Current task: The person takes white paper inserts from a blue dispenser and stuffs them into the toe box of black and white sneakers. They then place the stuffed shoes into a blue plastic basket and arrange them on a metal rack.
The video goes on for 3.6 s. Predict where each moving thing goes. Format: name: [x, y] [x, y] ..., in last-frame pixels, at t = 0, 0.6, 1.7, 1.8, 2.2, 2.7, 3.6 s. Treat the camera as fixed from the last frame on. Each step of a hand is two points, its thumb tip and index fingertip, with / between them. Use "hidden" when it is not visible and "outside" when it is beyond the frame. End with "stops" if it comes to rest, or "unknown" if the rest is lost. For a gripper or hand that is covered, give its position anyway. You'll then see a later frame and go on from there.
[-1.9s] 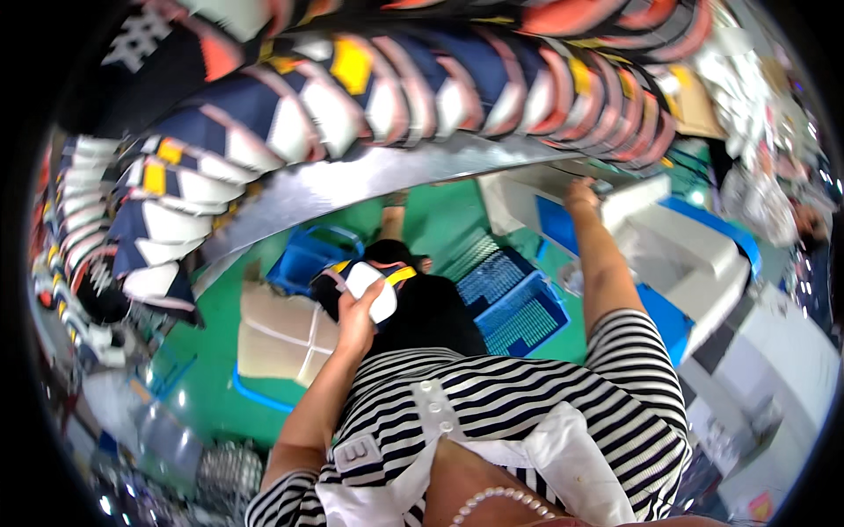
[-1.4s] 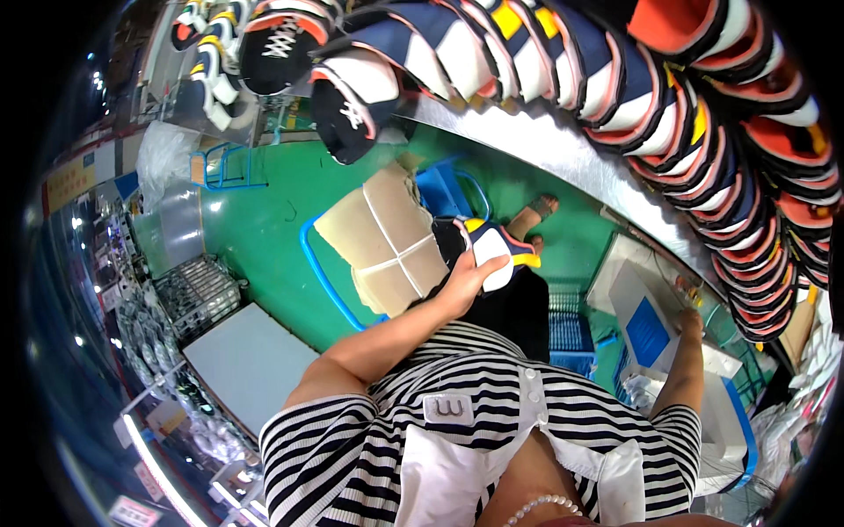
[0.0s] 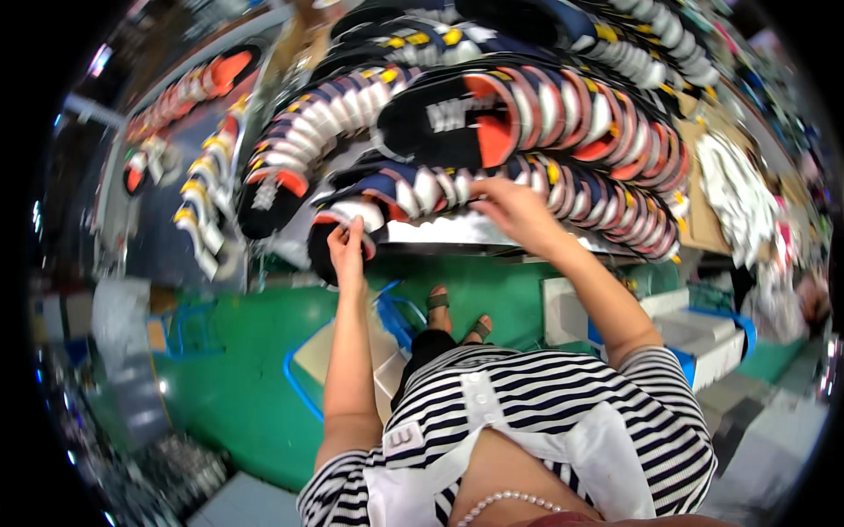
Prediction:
black and white sneaker upper: [346, 235] [410, 129] hidden hidden hidden hidden hidden
stack of nested sneaker uppers: [547, 116] [576, 118] [305, 360] [304, 338] [318, 268] [319, 261] [296, 330]
left hand: [352, 222]/[344, 224] [476, 133]/[465, 129] [309, 396]/[288, 390] [309, 370]/[289, 365] [314, 306]/[296, 297] [305, 314]/[287, 305] [163, 312]/[129, 260]
right hand: [477, 209]/[472, 191] [672, 166]/[692, 172] [356, 278]/[344, 242] [356, 254]/[348, 220] [388, 184]/[396, 150] [375, 174]/[377, 170] [412, 433]/[426, 440]

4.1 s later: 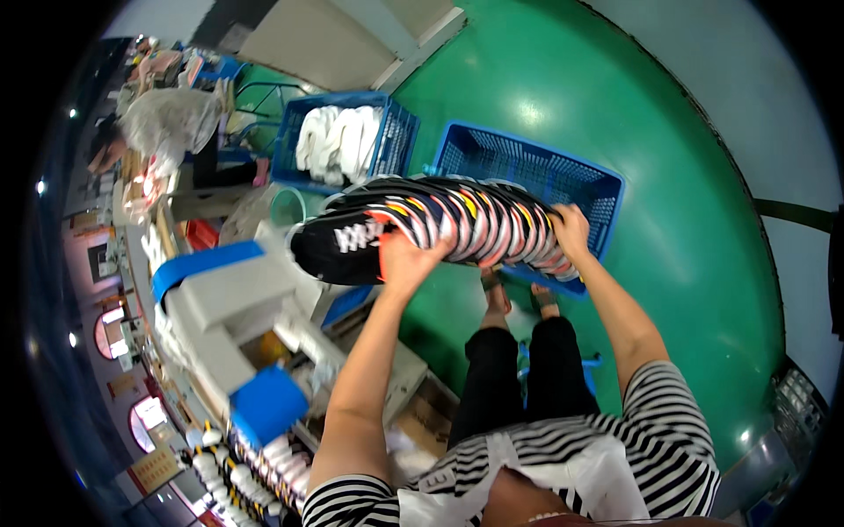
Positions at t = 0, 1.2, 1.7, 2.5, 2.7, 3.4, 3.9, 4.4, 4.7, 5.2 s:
stack of nested sneaker uppers: [442, 227] [499, 142] stops
stack of nested sneaker uppers: hidden [297, 373] [297, 373] [274, 51] [373, 39] [504, 98] [474, 115] stops
stack of nested sneaker uppers: hidden [349, 467] [349, 467] [349, 467] [349, 467] [349, 467] [349, 467] [403, 487] [388, 480] [390, 480]
left hand: [451, 241]/[435, 225] [390, 348]/[387, 358] [341, 406]/[346, 415] [220, 142]/[216, 143] [338, 44]/[342, 45] [492, 118]/[478, 113] [410, 284]/[407, 285] [446, 516]/[453, 510] [437, 505]/[446, 501] [444, 505]/[451, 502]
right hand: [552, 215]/[553, 208] [428, 196]/[419, 191] [270, 290]/[253, 283] outside [506, 40]/[515, 31] [568, 133]/[581, 129] [484, 166]/[481, 165] [336, 355]/[328, 354] [329, 433]/[302, 433] [328, 438]/[313, 440]

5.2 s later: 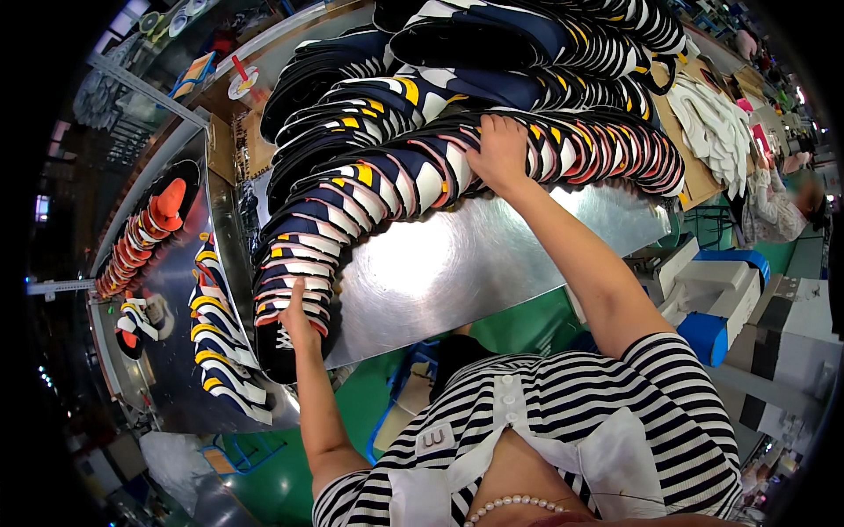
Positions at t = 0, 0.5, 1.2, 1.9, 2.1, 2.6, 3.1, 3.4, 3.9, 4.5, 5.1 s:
stack of nested sneaker uppers: [353, 198] [350, 254] [342, 260] [325, 304] [335, 295] [349, 286] [325, 292] [232, 348] [718, 369] [653, 426] [598, 408]
left hand: [300, 284]/[294, 278] [295, 386]/[285, 375] [370, 420]/[356, 400] [311, 349]/[309, 350] [316, 350]/[310, 352] [319, 345]/[306, 344] [320, 355]/[288, 349] [272, 413]/[235, 400] [661, 428]/[672, 400] [659, 439]/[664, 427] [608, 401]/[616, 390]
right hand: [474, 149]/[483, 120] [451, 189]/[443, 171] [471, 199]/[465, 161] [432, 248]/[413, 216] [434, 237]/[433, 194] [439, 242]/[434, 199] [409, 204]/[402, 193] [517, 165]/[497, 130] [750, 430]/[759, 422] [611, 469]/[613, 467] [576, 441]/[575, 445]

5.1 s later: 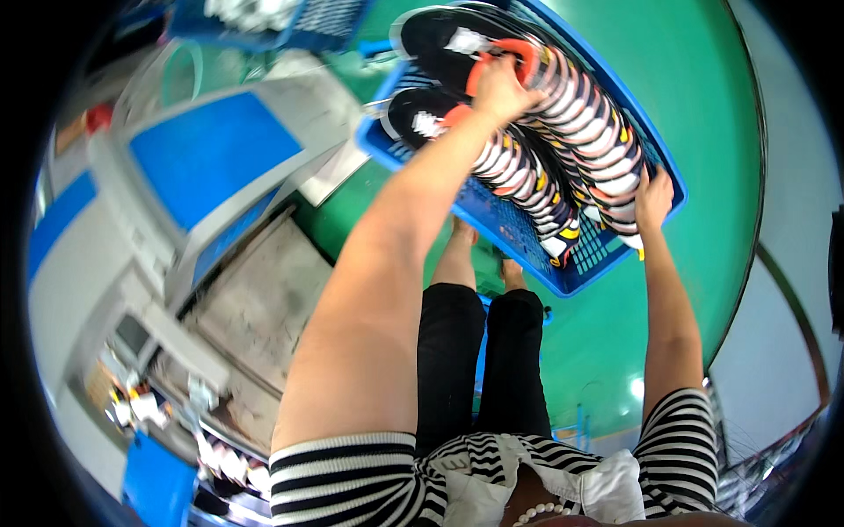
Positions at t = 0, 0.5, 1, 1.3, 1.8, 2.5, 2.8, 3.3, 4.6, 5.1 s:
stack of nested sneaker uppers: [561, 112] [543, 117] stops
stack of nested sneaker uppers: [210, 444] [210, 444] [210, 444] [210, 444] [210, 444] [210, 444] [210, 444] [211, 439] [285, 493] [388, 425]
black and white sneaker upper: hidden hidden [454, 346] [454, 346] [421, 334] [365, 484] [331, 510] [281, 474] hidden hidden
blue chair with beige padding: [496, 404] [496, 404] [502, 433] [510, 424] [471, 461] [465, 491] [465, 491] hidden hidden hidden
left hand: [539, 94]/[508, 70] [425, 386]/[415, 381] [465, 423]/[467, 425] [459, 434]/[458, 433] [453, 432]/[452, 432] [375, 503]/[368, 495] [325, 513]/[325, 506] [257, 467]/[266, 465] [334, 509]/[323, 501] [389, 473]/[356, 464]
right hand: [643, 168]/[655, 164] [491, 309]/[488, 298] [428, 314]/[424, 310] [436, 349]/[438, 355] [411, 328]/[408, 329] [349, 471]/[358, 475] [270, 475]/[269, 461] [153, 383]/[119, 365] [257, 456]/[216, 448] [548, 361]/[590, 329]

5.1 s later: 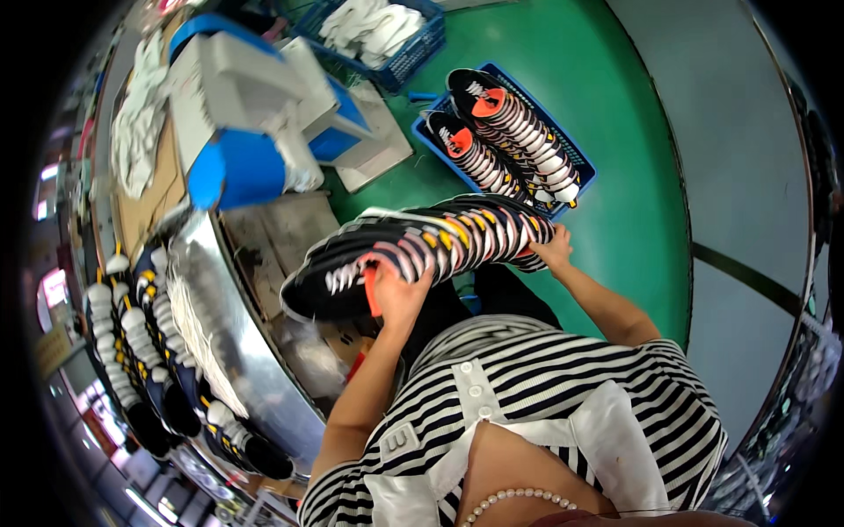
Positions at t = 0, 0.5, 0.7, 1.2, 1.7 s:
stack of nested sneaker uppers: [521, 134] [521, 134] [521, 134] [556, 158] [583, 177]
stack of nested sneaker uppers: [429, 248] [479, 162] [488, 172] [541, 219] [554, 200]
blue plastic basket on a trolley: [504, 148] [504, 148] [504, 148] [526, 167] [550, 175]
left hand: [431, 264]/[407, 251] [474, 156]/[460, 148] [492, 163]/[481, 160] [539, 227]/[537, 215] [466, 187]/[461, 181]
right hand: [531, 243]/[554, 222] [526, 210]/[552, 214] [532, 223]/[557, 229] [517, 160]/[518, 150] [600, 141]/[604, 139]

